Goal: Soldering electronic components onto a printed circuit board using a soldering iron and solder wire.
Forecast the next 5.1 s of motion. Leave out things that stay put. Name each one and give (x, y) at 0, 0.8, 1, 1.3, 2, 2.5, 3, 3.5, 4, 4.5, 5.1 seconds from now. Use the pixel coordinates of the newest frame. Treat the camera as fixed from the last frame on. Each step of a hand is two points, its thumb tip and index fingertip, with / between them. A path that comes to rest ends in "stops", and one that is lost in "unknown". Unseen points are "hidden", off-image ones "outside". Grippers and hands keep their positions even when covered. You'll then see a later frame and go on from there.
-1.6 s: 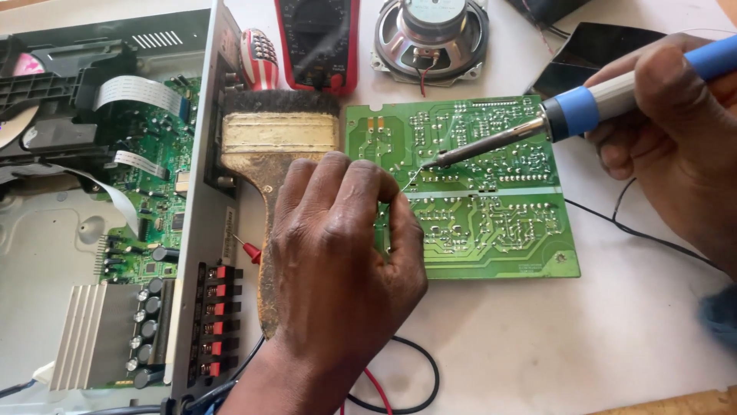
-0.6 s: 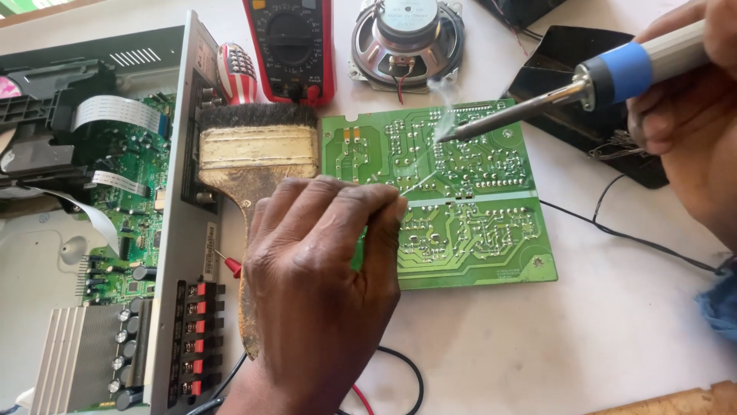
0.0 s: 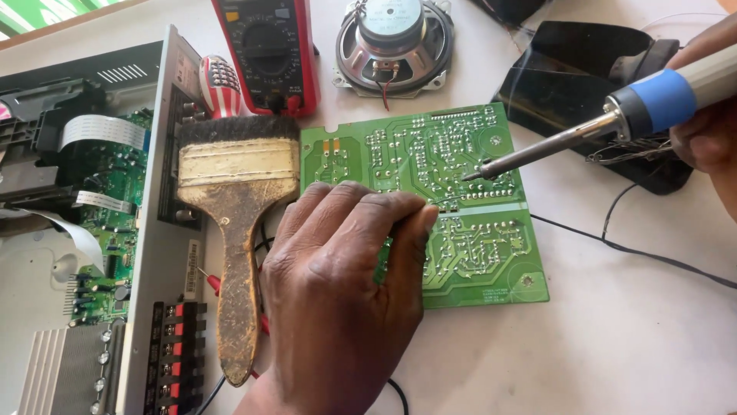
blue and grey soldering iron: (662, 100) (642, 109) (644, 107) (647, 95) (631, 108) (641, 103) (641, 102) (640, 102) (648, 95) (682, 92) (659, 101)
short piece of solder wire: (444, 206) (444, 203) (444, 201) (426, 188) (434, 195) (439, 197) (440, 196) (441, 196) (442, 195) (450, 201) (460, 208)
left hand: (427, 202)/(419, 212) (420, 204)/(415, 221) (420, 202)/(415, 220) (411, 195)/(405, 210) (412, 198)/(406, 213) (416, 199)/(410, 216) (418, 197)/(412, 215) (419, 198)/(412, 216) (423, 196)/(415, 217) (437, 204)/(425, 224) (445, 208)/(432, 232)
right hand: (691, 88)/(670, 68) (710, 37)/(655, 87) (671, 108)/(653, 80) (714, 34)/(654, 67) (696, 51)/(641, 76) (704, 64)/(640, 78) (699, 64)/(639, 71) (704, 53)/(645, 70) (716, 59)/(649, 64) (690, 114)/(676, 75) (727, 22)/(673, 71)

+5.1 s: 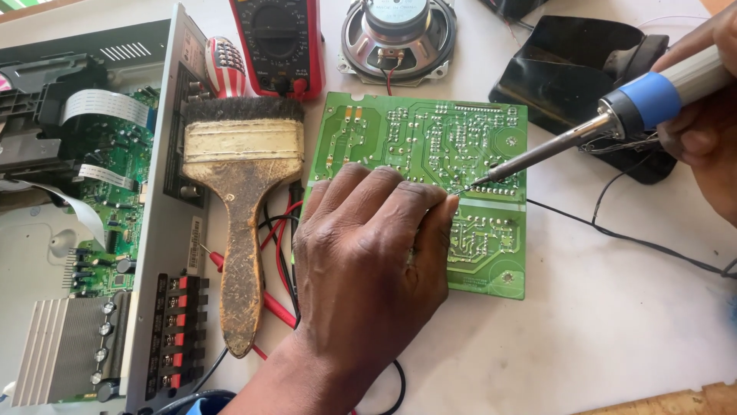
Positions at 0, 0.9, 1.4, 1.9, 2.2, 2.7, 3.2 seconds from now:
blue and grey soldering iron: (649, 100) (700, 55) outside (669, 210) (698, 203) (697, 192) outside
green printed circuit board: (417, 191) (407, 220) stops
left hand: (449, 190)/(436, 214) (442, 198)/(430, 219) (432, 185)/(393, 200) (447, 155)/(416, 164) (433, 155)/(407, 165) (431, 146)/(406, 155) (433, 153)/(408, 161)
right hand: (715, 27)/(663, 72) outside/(709, 36) outside (728, 231)/outside outside outside outside

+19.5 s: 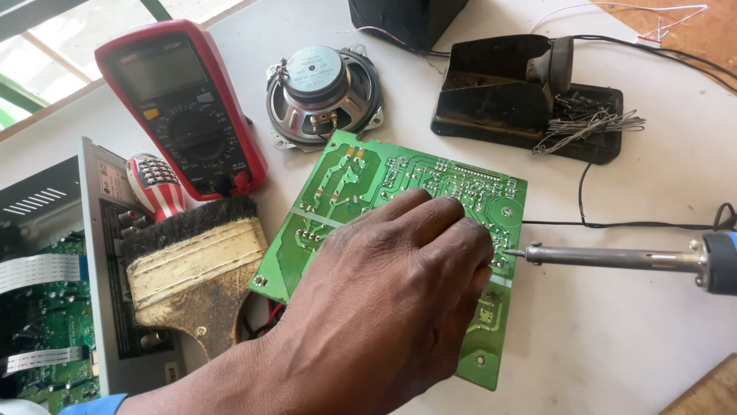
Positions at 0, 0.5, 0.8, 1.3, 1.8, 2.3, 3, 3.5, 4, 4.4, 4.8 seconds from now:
blue and grey soldering iron: hidden hidden hidden hidden (606, 145) (601, 182) (634, 215) stops
green printed circuit board: (397, 248) (397, 252) (383, 241) (364, 223) (362, 219) (369, 219) (373, 209) (374, 207) stops
left hand: (482, 264)/(461, 282) (476, 278)/(460, 291) (452, 256)/(449, 263) (429, 185)/(421, 194) (436, 192)/(424, 200) (434, 194)/(429, 200) (431, 199)/(432, 207) (432, 202)/(428, 210) (431, 198)/(427, 208) (433, 195)/(427, 206) (439, 197)/(433, 205)

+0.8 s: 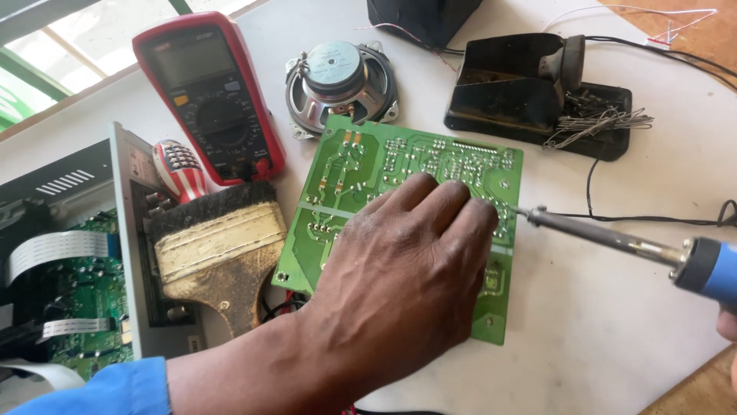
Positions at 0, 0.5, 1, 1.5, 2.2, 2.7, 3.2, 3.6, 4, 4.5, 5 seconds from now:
blue and grey soldering iron: hidden hidden (621, 138) (616, 171) (646, 204) (646, 205) (641, 204) (644, 203) (641, 208) stops
green printed circuit board: (403, 225) (388, 206) (385, 203) (392, 203) (395, 194) stops
left hand: (469, 241)/(467, 247) (452, 171)/(443, 179) (457, 178)/(446, 186) (455, 180)/(450, 186) (451, 186)/(451, 194) (451, 189)/(448, 197) (450, 186)/(446, 195) (452, 183)/(446, 194) (457, 185)/(451, 193) (459, 183)/(456, 191) (452, 186)/(452, 191)

